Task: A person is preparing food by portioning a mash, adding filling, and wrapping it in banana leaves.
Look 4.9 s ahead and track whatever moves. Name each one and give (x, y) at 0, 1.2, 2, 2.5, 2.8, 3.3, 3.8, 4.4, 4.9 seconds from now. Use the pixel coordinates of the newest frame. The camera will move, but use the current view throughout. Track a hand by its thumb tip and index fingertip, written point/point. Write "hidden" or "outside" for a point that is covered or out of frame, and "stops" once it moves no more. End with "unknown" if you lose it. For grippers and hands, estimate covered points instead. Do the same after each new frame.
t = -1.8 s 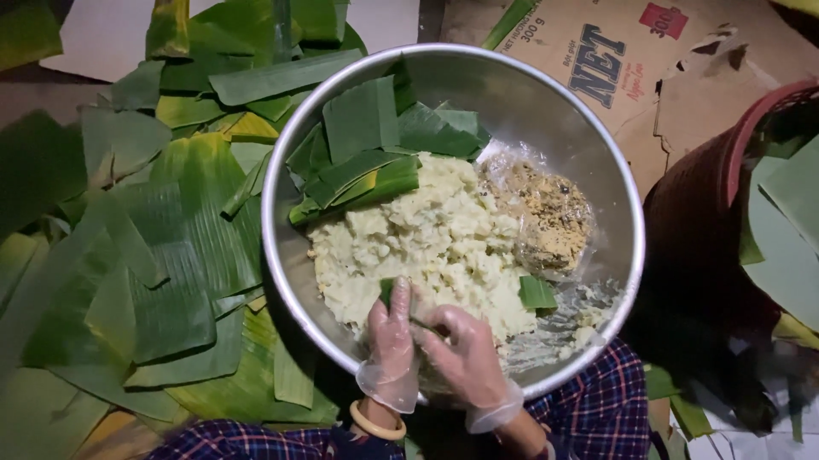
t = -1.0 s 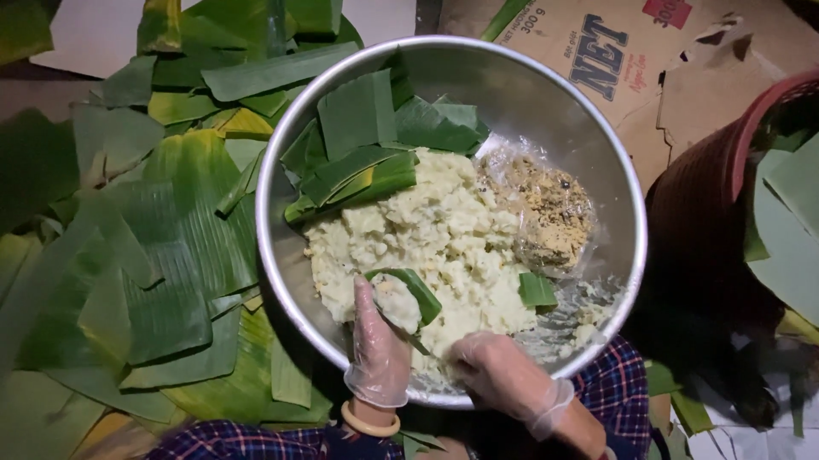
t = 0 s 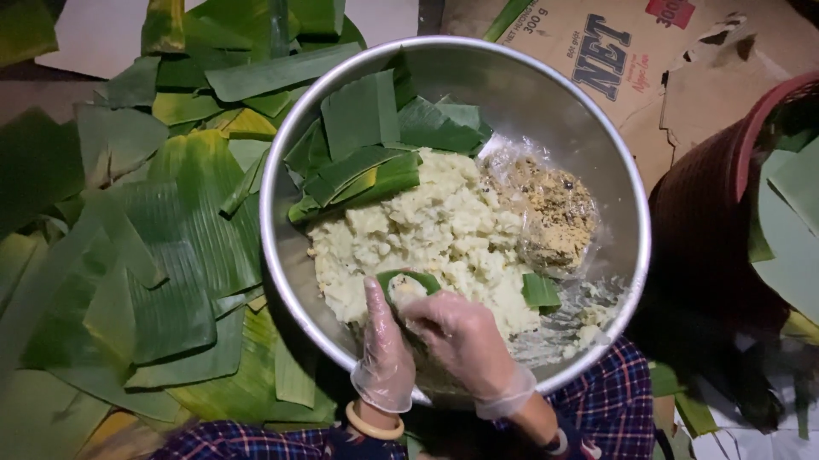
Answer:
small green banana leaf wrapper: (417, 281) (418, 297) (404, 303) (433, 306) (427, 310) stops
left hand: (401, 318)/(372, 287) (400, 318)/(377, 279) (376, 283)/(397, 289) (406, 319)/(379, 284) (401, 322)/(381, 287) (406, 318)/(381, 287) (408, 315)/(385, 276) (408, 311)/(385, 273) (415, 318)/(406, 275)
right hand: (415, 327)/(399, 315) (425, 322)/(432, 265) (407, 330)/(420, 321) (407, 330)/(416, 276) (407, 327)/(410, 279) stops

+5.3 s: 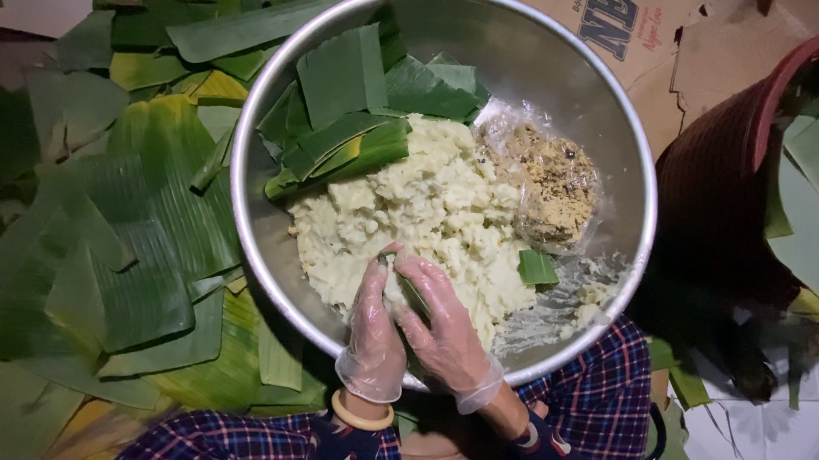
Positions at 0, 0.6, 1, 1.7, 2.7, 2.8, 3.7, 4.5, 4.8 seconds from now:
small green banana leaf wrapper: (411, 295) (412, 296) (413, 294) (412, 294) (417, 295) (421, 295) (422, 287) (386, 259) (421, 284)
oval lump of pale mash: (393, 287) (393, 288) (394, 287) (394, 286) (393, 289) (395, 292) (397, 295) (408, 297) (412, 297)
left hand: (396, 294)/(393, 260) (402, 298)/(391, 255) (401, 296)/(389, 255) (401, 298)/(390, 257) (399, 292)/(387, 252) (392, 290)/(394, 249) (388, 308)/(375, 245) (372, 269)/(410, 257) (397, 264)/(418, 264)
right hand: (400, 313)/(397, 267) (398, 311)/(396, 266) (397, 310)/(397, 265) (399, 309)/(398, 265) (402, 307)/(402, 269) (413, 305)/(405, 275) (452, 274)/(448, 252) (398, 316)/(382, 279) (421, 312)/(434, 262)

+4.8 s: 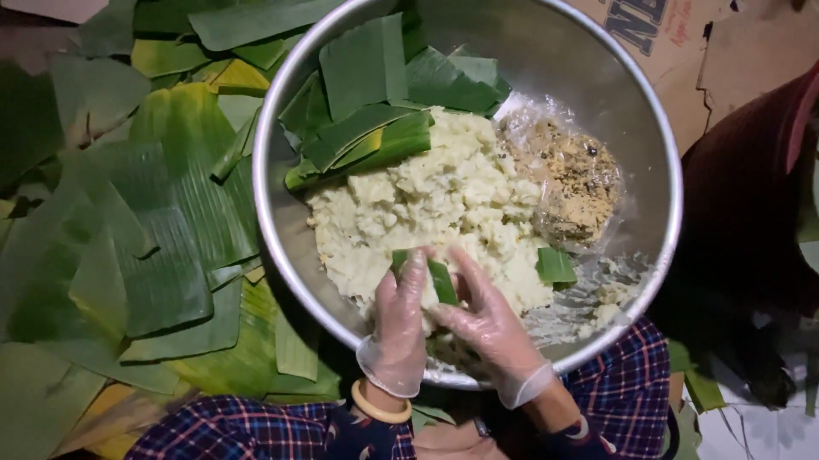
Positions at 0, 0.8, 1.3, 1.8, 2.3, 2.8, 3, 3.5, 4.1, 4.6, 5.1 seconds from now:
small green banana leaf wrapper: (435, 279) (436, 281) (441, 283) (462, 274) (422, 318) (415, 314) (411, 302) (427, 314) (409, 292) (404, 300) hidden
oval lump of pale mash: (426, 291) (420, 286) (419, 289) (441, 266) hidden hidden hidden hidden hidden hidden hidden
left hand: (412, 258)/(432, 258) (397, 262)/(421, 255) (393, 263)/(429, 257) (444, 290)/(451, 255) (422, 281)/(449, 273) (427, 302)/(423, 266) (398, 272)/(441, 269) (411, 265)/(448, 266) (373, 277)/(428, 263) (373, 274)/(423, 271) (268, 424)/(290, 405)
right hand: (436, 307)/(447, 257) (434, 310)/(430, 270) (438, 313)/(429, 287) (443, 294)/(450, 262) (435, 291)/(423, 303) (428, 283)/(402, 278) (419, 299)/(405, 275) (440, 275)/(404, 272) (416, 297)/(407, 280) (400, 310)/(397, 299) (418, 323)/(433, 310)

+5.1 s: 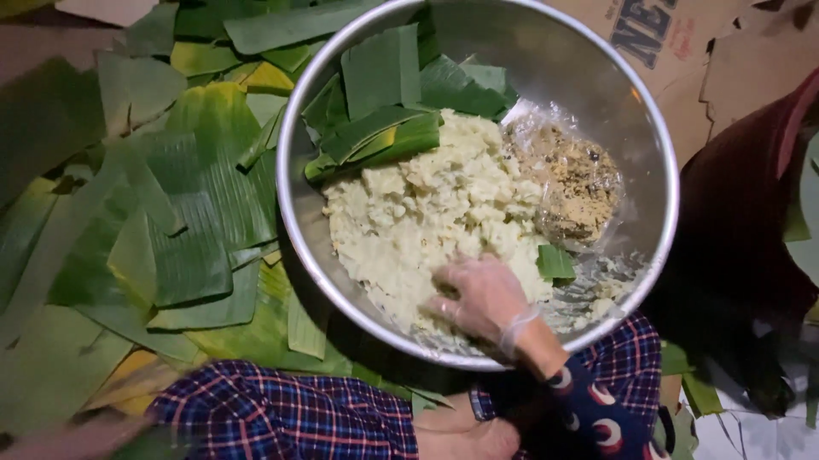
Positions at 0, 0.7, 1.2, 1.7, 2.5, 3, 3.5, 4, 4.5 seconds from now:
hand-shaped ball of pale mash: hidden hidden (406, 266) (428, 266) (415, 270) (419, 275) (430, 267) (437, 253) (437, 265)
left hand: (279, 402)/(300, 385) (377, 263)/(377, 234) (389, 239)/(421, 214) (421, 230)/(422, 215) (388, 233)/(427, 213) (413, 237)/(435, 217) (436, 255)/(436, 232) (453, 261)/(449, 224) (445, 254)/(448, 239)
right hand: (424, 305)/(439, 295) (440, 342)/(451, 338) (417, 289)/(405, 236) (466, 280)/(453, 265) (412, 282)/(405, 254) (424, 292)/(407, 267) (441, 267)/(434, 258) (462, 263)/(450, 235) (571, 204)/(563, 194)

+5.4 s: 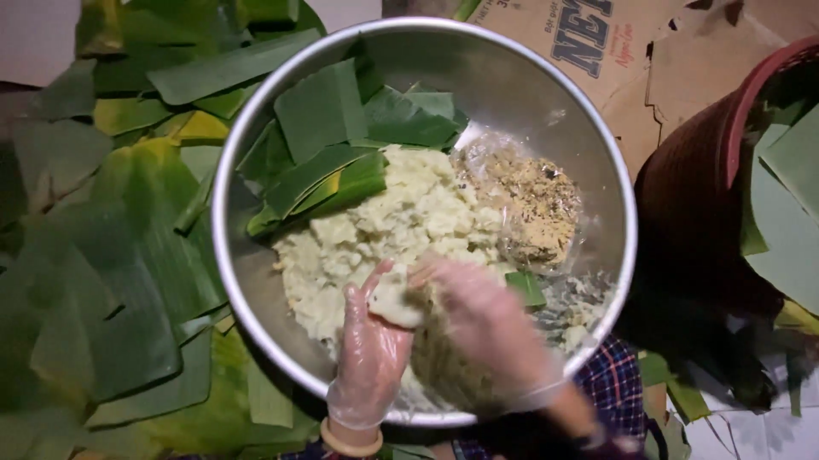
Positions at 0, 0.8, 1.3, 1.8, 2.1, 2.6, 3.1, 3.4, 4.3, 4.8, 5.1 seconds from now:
hand-shaped ball of pale mash: (399, 296) (388, 344) (376, 311) (395, 337) (408, 338) (426, 339) (421, 342) (432, 334) (426, 337) (406, 329) (426, 318)
yellow-edged banana leaf piece: (328, 189) (328, 189) (328, 189) (328, 189) (328, 189) (352, 231) (371, 257) (313, 236) stops
dark ribbed banana leaf piece: (306, 176) (306, 176) (306, 176) (306, 176) (306, 176) (336, 204) (338, 250) (344, 258) (369, 258) (400, 262) (379, 262)
dark green square banana leaf wrapper: hidden hidden hidden hidden hidden hidden hidden hidden (335, 290) (377, 317) (385, 288)
left hand: (352, 289)/(391, 259) (398, 319)/(381, 286) (370, 309)/(375, 281) (384, 317)/(365, 284) (355, 284)/(353, 250) (307, 265)/(322, 236) (340, 273)/(284, 226) (339, 316)/(268, 273) (320, 288)/(283, 234) (372, 319)/(363, 279) (353, 303)/(342, 299)
right hand: (434, 297)/(420, 269) (391, 325)/(392, 266) (393, 341)/(373, 316) (404, 318)/(393, 295) (398, 340)/(391, 326) (436, 301)/(419, 290) (428, 306)/(418, 285) (442, 300)/(432, 282) (431, 306)/(421, 285) (417, 307)/(401, 282) (436, 296)/(425, 269)

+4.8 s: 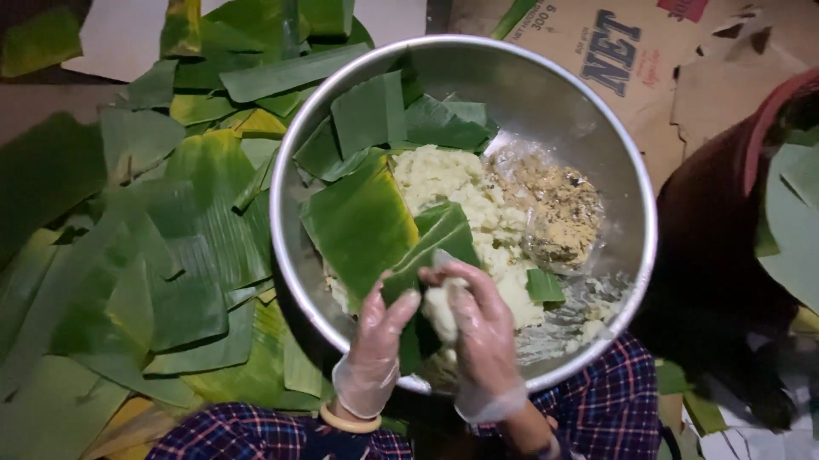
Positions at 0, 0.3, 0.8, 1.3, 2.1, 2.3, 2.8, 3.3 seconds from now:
hand-shaped ball of pale mash: (442, 308) (459, 304) (405, 304) (406, 288) (426, 313) (423, 308) (418, 298) (413, 288)
dark ribbed banana leaf piece: (442, 243) (408, 239) stops
dark green square banana leaf wrapper: (415, 296) (422, 273) (408, 271) (424, 274) (442, 307) (441, 295) (429, 285) (433, 283)
left hand: (411, 298)/(402, 264) (393, 285)/(383, 280) (362, 285)/(402, 255) (416, 316)/(379, 278) (414, 315)/(400, 273) (409, 328)/(386, 281) (388, 281)/(424, 306) (389, 281)/(415, 291)
right hand: (453, 287)/(439, 266) (469, 283)/(460, 260) (421, 311)/(420, 263) (437, 336)/(389, 286) (463, 265)/(444, 238) (447, 308)/(433, 240) (434, 358)/(403, 300) (440, 358)/(400, 302)

